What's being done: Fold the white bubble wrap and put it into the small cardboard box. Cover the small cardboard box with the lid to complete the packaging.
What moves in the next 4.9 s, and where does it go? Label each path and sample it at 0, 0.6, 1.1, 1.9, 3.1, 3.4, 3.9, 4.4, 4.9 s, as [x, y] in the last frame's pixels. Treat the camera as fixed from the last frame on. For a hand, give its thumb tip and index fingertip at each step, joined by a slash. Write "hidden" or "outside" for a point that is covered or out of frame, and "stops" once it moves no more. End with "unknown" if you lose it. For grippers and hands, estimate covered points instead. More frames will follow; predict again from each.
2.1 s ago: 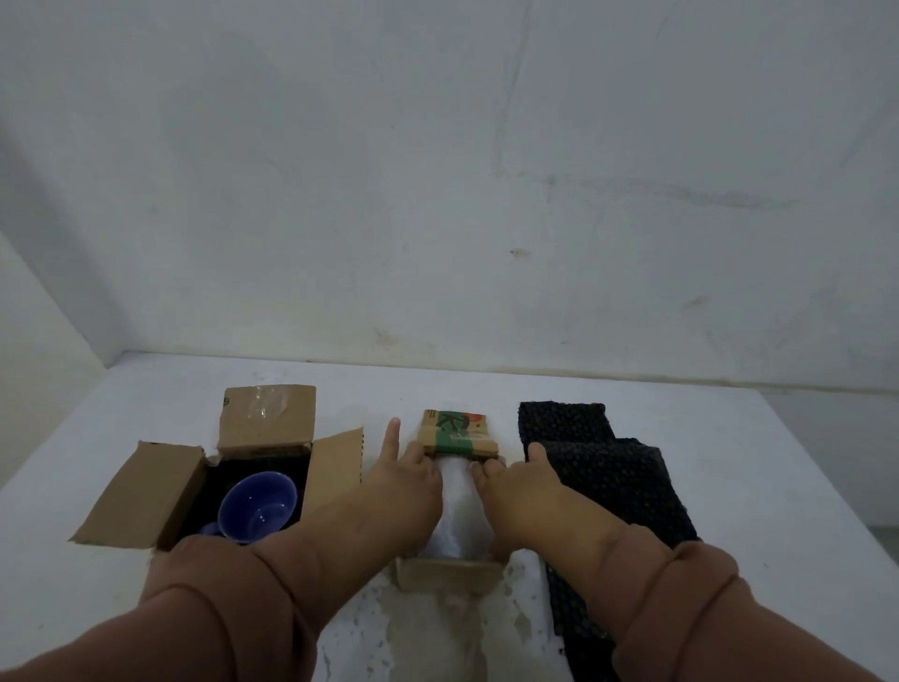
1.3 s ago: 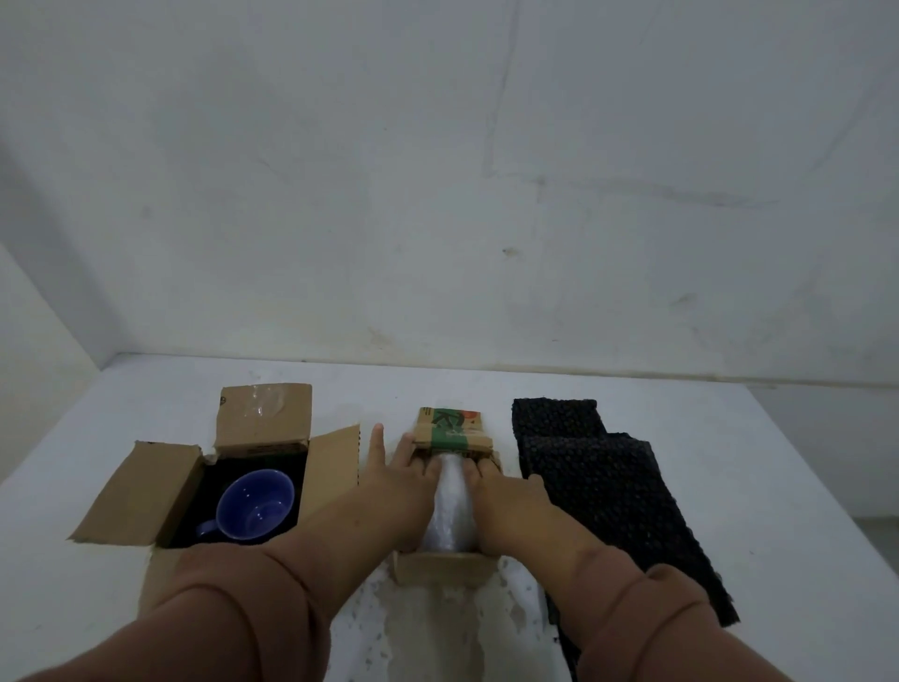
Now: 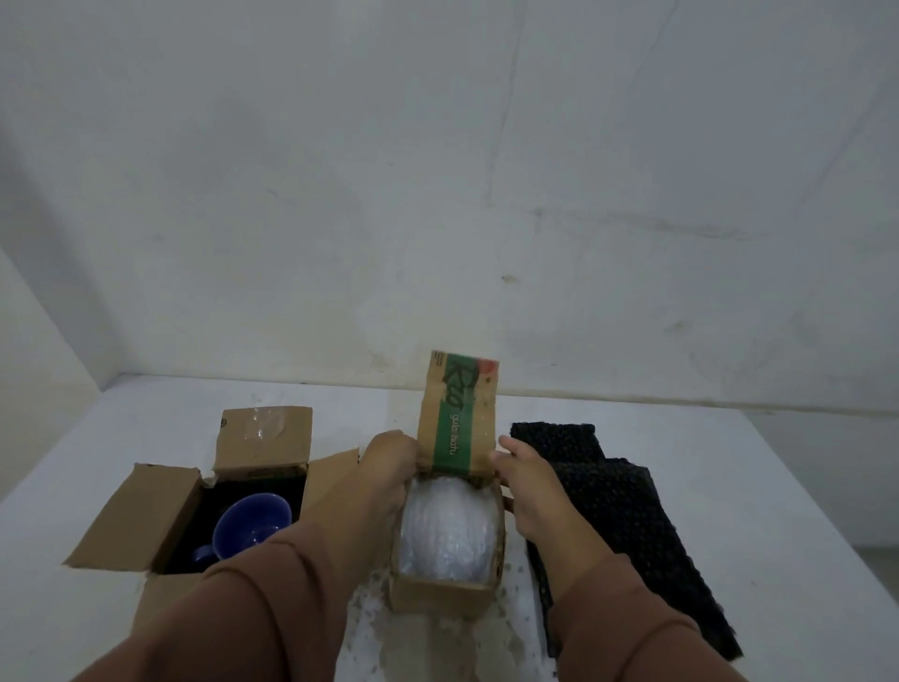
small cardboard box: [448, 541] [450, 547] [445, 561] [454, 532] [458, 501] [457, 502] [460, 515] [460, 511] [451, 511]
left hand: [416, 452]/[416, 444] [409, 510]/[434, 480] [413, 553]/[407, 516] [433, 465]/[424, 476] [457, 497]/[436, 454] [454, 503]/[433, 456] [445, 516]/[427, 465] [444, 556]/[425, 497] [538, 578]/[563, 532]
right hand: [488, 453]/[496, 440] [499, 516]/[486, 499] [485, 562]/[501, 501] [479, 484]/[488, 465] [456, 500]/[485, 445] [450, 511]/[479, 451] [463, 513]/[479, 466] [479, 563]/[482, 514] [621, 580]/[604, 549]

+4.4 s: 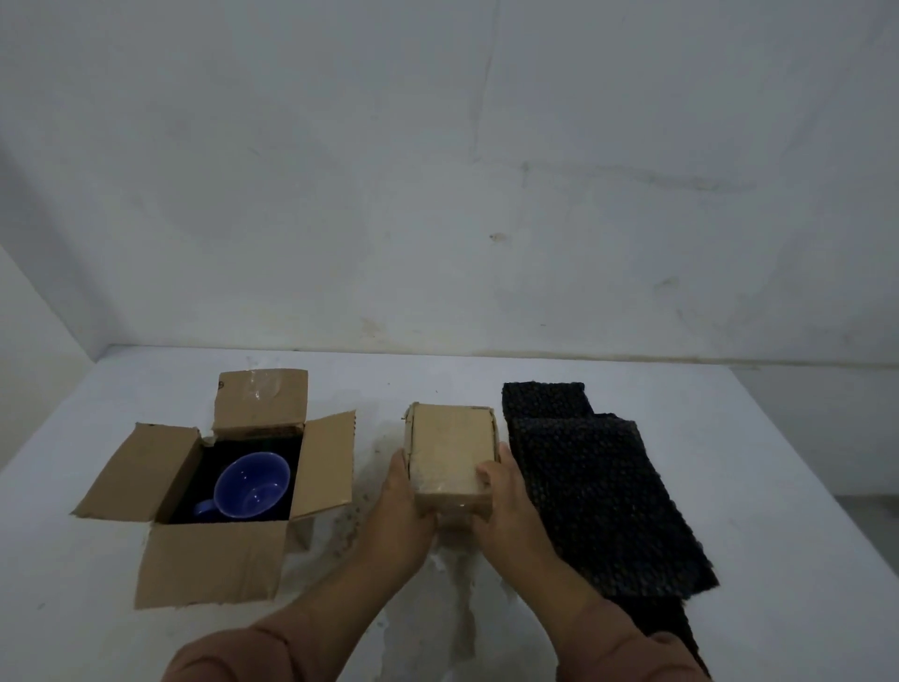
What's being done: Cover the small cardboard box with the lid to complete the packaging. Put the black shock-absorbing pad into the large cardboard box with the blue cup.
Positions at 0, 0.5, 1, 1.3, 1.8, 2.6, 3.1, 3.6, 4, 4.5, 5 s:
black padding sheet: [607, 509] [607, 509] [604, 499] [604, 497] [565, 450] [262, 383] [224, 436] [229, 432] [229, 481] [227, 517] [232, 520]
left hand: [437, 503]/[418, 450] [527, 519]/[550, 477] [558, 516]/[541, 505] [582, 503]/[564, 502] [526, 438]/[522, 430] [234, 396]/[242, 370] [165, 405]/[178, 393] [186, 429]/[192, 419] [185, 483]/[208, 449] [190, 503]/[212, 510] [198, 498]/[234, 490]
right hand: [471, 509]/[474, 464] [606, 521]/[591, 494] [595, 550]/[579, 506] [597, 549]/[578, 507] [608, 453]/[583, 454] [280, 348]/[263, 340] [261, 398]/[231, 391] [273, 431]/[228, 414] [247, 486]/[235, 462] [239, 503]/[237, 512] [253, 503]/[247, 508]

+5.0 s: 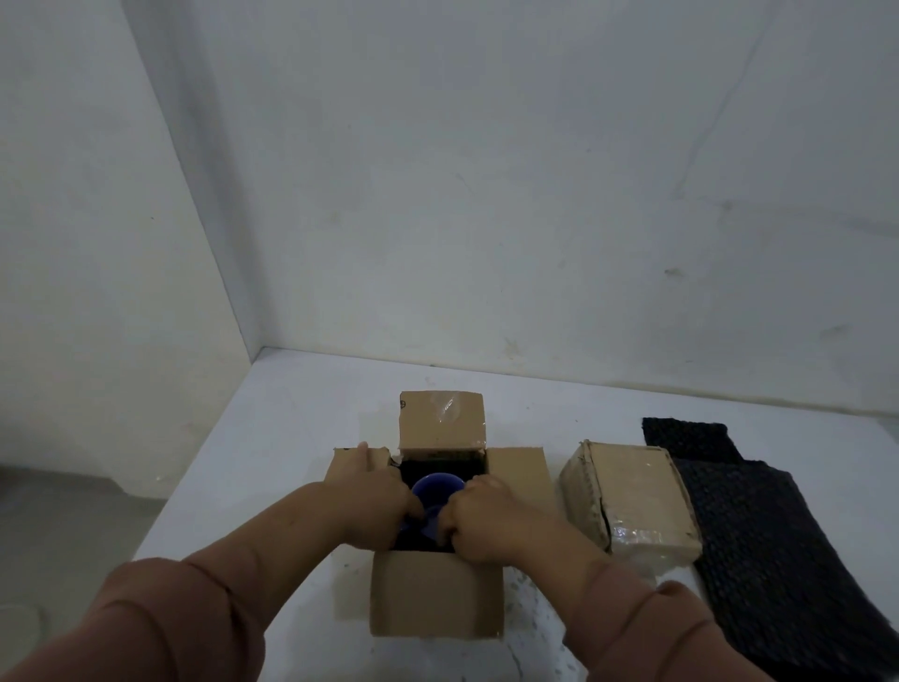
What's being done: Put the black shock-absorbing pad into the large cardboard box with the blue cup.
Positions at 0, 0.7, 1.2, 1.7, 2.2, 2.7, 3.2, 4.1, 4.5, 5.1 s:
black padding sheet: [775, 555] [775, 555] [775, 555] [768, 553] [748, 487] [590, 475] [504, 442] [479, 476] [466, 451] [430, 457]
left hand: [399, 516]/[423, 510] [399, 507]/[426, 506] [730, 576]/[752, 578] [767, 551]/[758, 556] [793, 501]/[799, 485] [543, 422]/[555, 378] [437, 407]/[440, 397] [416, 416]/[444, 416] [426, 451]/[446, 426] [384, 474]/[398, 475]
right hand: [450, 527]/[436, 530] [449, 511]/[447, 500] [767, 567]/[749, 550] [773, 622]/[751, 579] [836, 526]/[818, 533] [693, 461]/[718, 436] [592, 405]/[594, 396] [530, 435]/[506, 434] [499, 456]/[489, 416] [461, 448]/[441, 438]

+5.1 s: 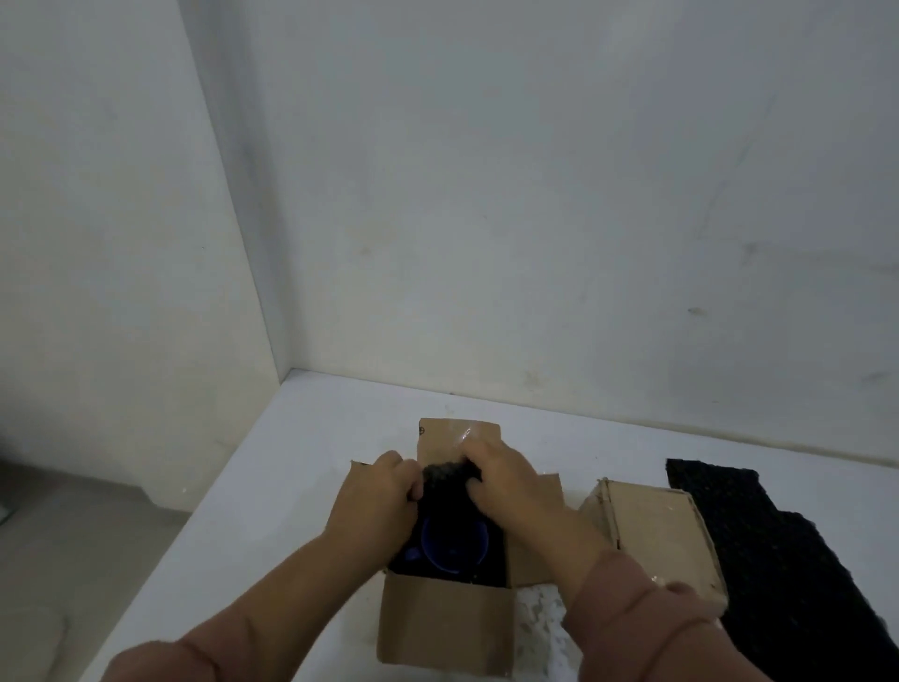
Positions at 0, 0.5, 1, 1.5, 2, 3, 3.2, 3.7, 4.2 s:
black padding sheet: [447, 485] [429, 497] [432, 493] [438, 497] hidden hidden hidden hidden hidden
black padding sheet: [801, 598] [801, 598] [801, 598] [801, 598] [801, 598] [791, 609] [790, 588] [654, 536] [531, 464]
left hand: [400, 499]/[413, 501] [423, 525]/[426, 506] [411, 522]/[419, 495] [410, 524]/[415, 500] [549, 496]/[562, 485] [808, 617]/[771, 605] [841, 606]/[829, 598] [642, 484]/[642, 474] [540, 482]/[544, 455]
right hand: [477, 477]/[458, 466] [443, 509]/[438, 499] [438, 492]/[426, 480] [447, 500]/[436, 501] [621, 472]/[599, 461] [809, 680]/[774, 639] [863, 652]/[840, 627] [791, 528]/[807, 510] [605, 432]/[592, 428]

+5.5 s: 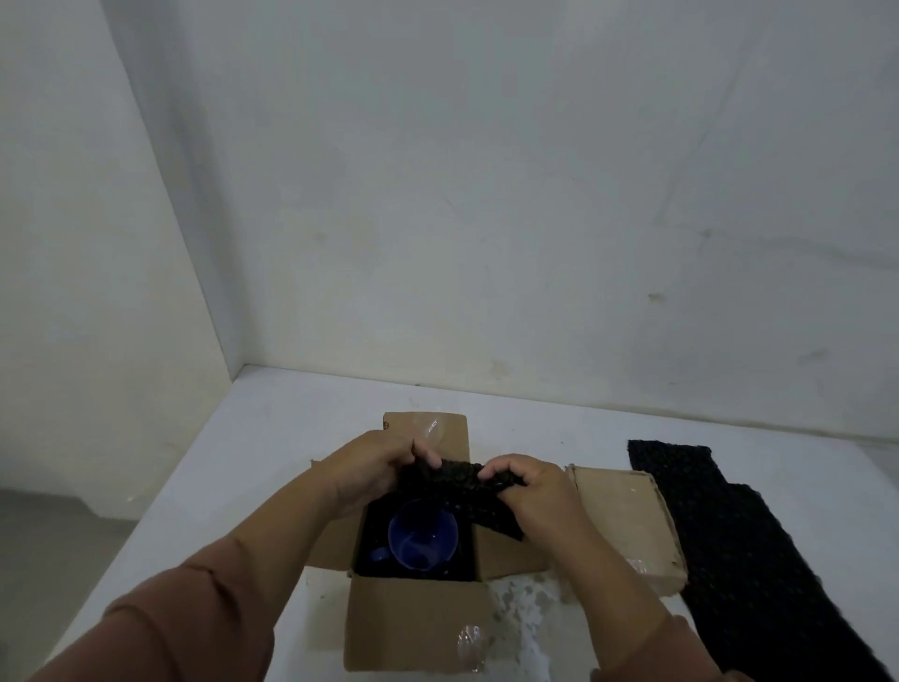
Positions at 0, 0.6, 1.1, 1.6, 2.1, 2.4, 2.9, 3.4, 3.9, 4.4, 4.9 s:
black padding sheet: [458, 492] [449, 506] [449, 500] [450, 495] [453, 494] [451, 498] [464, 512] hidden hidden hidden hidden
black padding sheet: [770, 579] [770, 579] [770, 579] [770, 579] [770, 579] [770, 579] [770, 579] [770, 579] [759, 575] [732, 538] [600, 485]
left hand: [421, 457]/[442, 468] [423, 518]/[442, 503] [423, 511]/[430, 510] [428, 492]/[436, 490] [426, 494]/[431, 490] [434, 505]/[451, 482] [439, 505]/[464, 472] [740, 589]/[760, 569] [752, 578]/[733, 577] [764, 512]/[776, 504] [529, 438]/[529, 397]
right hand: [499, 487]/[474, 482] [445, 556]/[448, 535] [451, 522]/[452, 512] [458, 518]/[451, 508] [467, 514]/[460, 511] [466, 519]/[456, 504] [484, 519]/[471, 509] [776, 595]/[749, 573] [754, 635]/[726, 592] [803, 535]/[805, 549] [686, 462]/[688, 443]

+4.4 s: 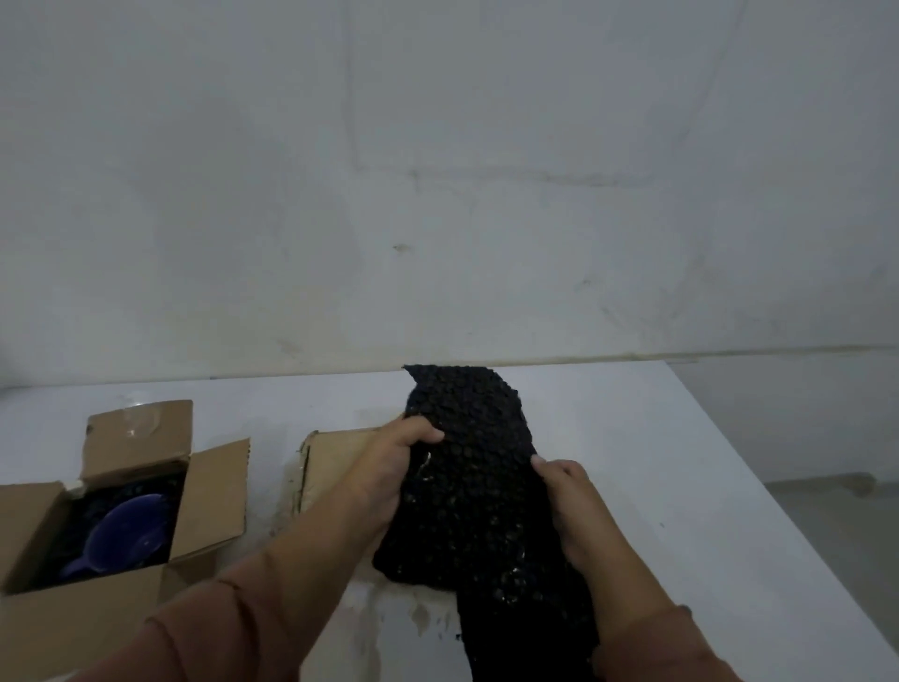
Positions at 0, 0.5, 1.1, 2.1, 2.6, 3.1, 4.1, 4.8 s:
black padding sheet: [464, 475] [275, 448] [71, 411] [117, 521] [117, 524] stops
long black padding strip: [517, 584] [517, 584] [517, 584] [517, 584] [517, 584] [517, 584] [517, 584] [501, 542]
left hand: [442, 444]/[459, 434] [172, 413]/[170, 369] [6, 402]/[40, 392] [47, 516]/[70, 501] [68, 540]/[91, 503] [74, 553]/[105, 502] [408, 531]/[433, 518] [507, 490]/[496, 476]
right hand: [529, 459]/[528, 472] [356, 409]/[351, 389] [98, 390]/[150, 351] [181, 473]/[156, 472] [154, 516]/[154, 490] [165, 526]/[159, 491] [478, 501]/[471, 483] [540, 504]/[543, 496]

